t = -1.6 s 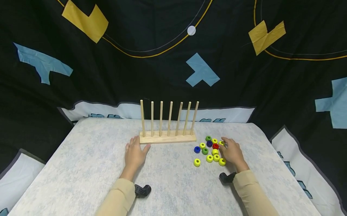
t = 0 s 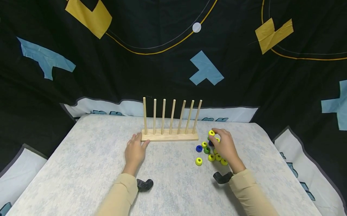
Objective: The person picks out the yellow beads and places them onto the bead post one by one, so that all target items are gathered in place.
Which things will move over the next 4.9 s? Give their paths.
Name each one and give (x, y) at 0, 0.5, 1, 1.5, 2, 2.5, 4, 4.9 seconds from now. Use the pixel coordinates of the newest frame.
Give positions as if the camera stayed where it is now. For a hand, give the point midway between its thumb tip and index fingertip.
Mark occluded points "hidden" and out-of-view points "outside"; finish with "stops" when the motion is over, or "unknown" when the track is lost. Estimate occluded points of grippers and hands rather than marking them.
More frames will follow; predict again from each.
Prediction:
yellow bead: (211, 133) (196, 129) (179, 121) (166, 104) (153, 96) (146, 95) (146, 132) (146, 132)
right hand: (206, 132) (190, 129) (174, 121) (161, 104) (149, 96) (142, 95) (140, 98) (150, 129)

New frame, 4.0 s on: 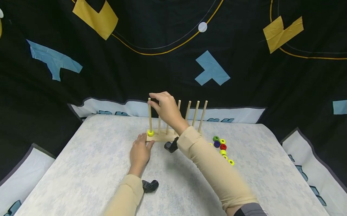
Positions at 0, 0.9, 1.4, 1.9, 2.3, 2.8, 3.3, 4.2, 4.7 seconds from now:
yellow bead: (231, 163) (231, 163) (231, 163) (231, 163) (231, 163) (231, 163) (231, 162) (232, 157) (219, 149)
right hand: (145, 99) (155, 130) (172, 144) (193, 153) (208, 156) (217, 157) (223, 159) (225, 156) (212, 148)

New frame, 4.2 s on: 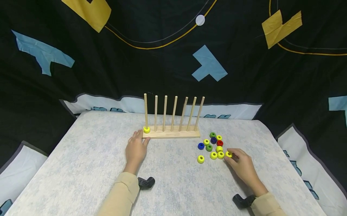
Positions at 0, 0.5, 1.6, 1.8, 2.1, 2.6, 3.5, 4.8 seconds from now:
yellow bead: (229, 154) (215, 146) (179, 121) (174, 114) (167, 106) (160, 97) (147, 90) (147, 127)
right hand: (221, 153) (209, 145) (173, 121) (167, 115) (161, 107) (153, 97) (142, 90) (143, 96)

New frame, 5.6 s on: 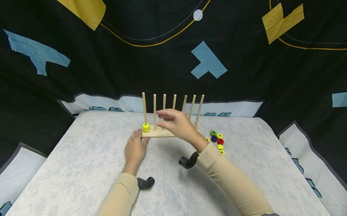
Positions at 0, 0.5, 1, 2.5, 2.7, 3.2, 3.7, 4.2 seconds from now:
yellow bead: (199, 159) (199, 159) (199, 159) (191, 146) (185, 142) (170, 128) (160, 110) (153, 97)
right hand: (153, 119) (171, 141) (191, 152) (184, 146) (179, 142) (164, 128) (154, 110) (148, 98)

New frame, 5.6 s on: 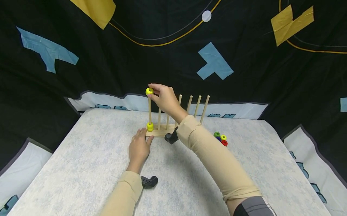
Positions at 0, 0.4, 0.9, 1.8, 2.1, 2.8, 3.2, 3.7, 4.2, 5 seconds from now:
yellow bead: (149, 92) (149, 92) (150, 122) stops
right hand: (145, 91) (145, 92) (144, 91) (146, 107) (151, 114) (176, 133) (195, 140) (216, 144) (220, 154) (219, 153)

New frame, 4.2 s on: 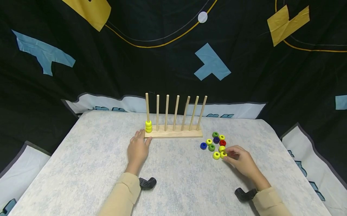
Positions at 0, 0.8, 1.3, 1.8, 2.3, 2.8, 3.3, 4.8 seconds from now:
yellow bead: (223, 155) (225, 155) (227, 152) (222, 146) (208, 140) (193, 134) (182, 118) (164, 89)
right hand: (219, 154) (218, 153) (219, 151) (215, 144) (202, 139) (187, 133) (176, 118) (158, 88)

